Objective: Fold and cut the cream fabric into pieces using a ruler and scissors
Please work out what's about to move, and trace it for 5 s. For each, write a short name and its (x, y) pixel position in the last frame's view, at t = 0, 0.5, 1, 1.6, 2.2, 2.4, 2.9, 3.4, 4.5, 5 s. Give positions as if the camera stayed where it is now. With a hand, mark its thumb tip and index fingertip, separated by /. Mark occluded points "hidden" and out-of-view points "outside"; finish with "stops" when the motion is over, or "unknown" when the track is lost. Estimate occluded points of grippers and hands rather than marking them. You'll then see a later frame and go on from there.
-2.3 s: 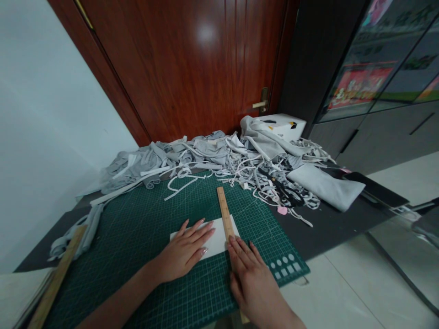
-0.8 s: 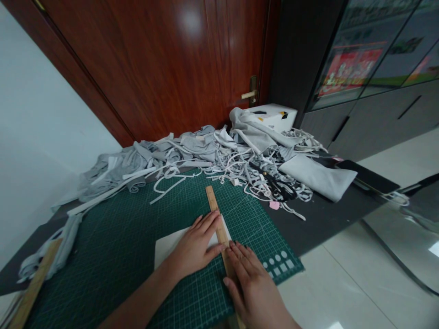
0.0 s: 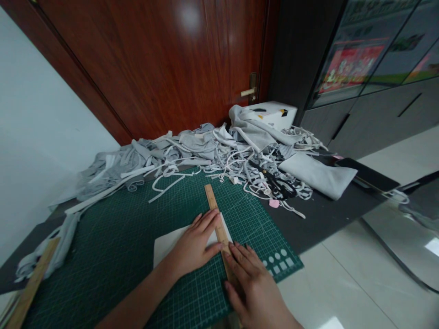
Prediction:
right hand: (234, 283)/(222, 251) (235, 302)/(222, 272) (240, 307)/(224, 274) (239, 299)/(224, 274) (235, 297)/(226, 274) (238, 298)/(226, 275) stops

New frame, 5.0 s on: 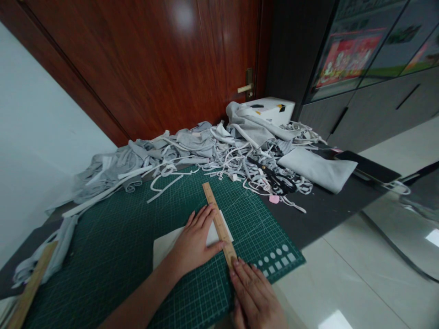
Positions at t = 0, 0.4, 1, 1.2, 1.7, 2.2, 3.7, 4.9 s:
pink tailor's chalk: (274, 199) (274, 199) (273, 198) (275, 199) (245, 195) (221, 208) (243, 242) (229, 247)
right hand: (244, 296)/(229, 275) (243, 295)/(229, 274) (275, 200)/(271, 196) (274, 198)/(272, 199) (245, 195)/(243, 194) (222, 206)/(220, 207) (245, 240)/(241, 239) (232, 249)/(226, 241)

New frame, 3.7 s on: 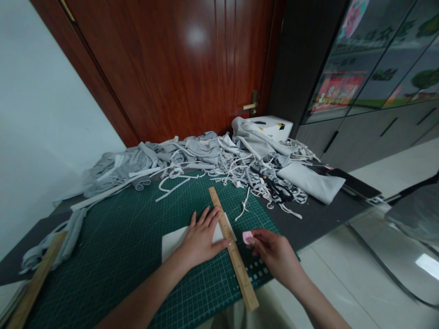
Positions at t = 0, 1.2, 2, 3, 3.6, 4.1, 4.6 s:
wooden ruler: hidden (231, 248) (202, 266) (170, 286) (157, 299) (173, 284) (172, 287)
pink tailor's chalk: (248, 238) (234, 243) (235, 246) stops
right hand: (249, 237)/(245, 237) (237, 246)/(231, 239) (235, 248)/(232, 242) (235, 250)/(234, 241) (236, 252)/(234, 242) stops

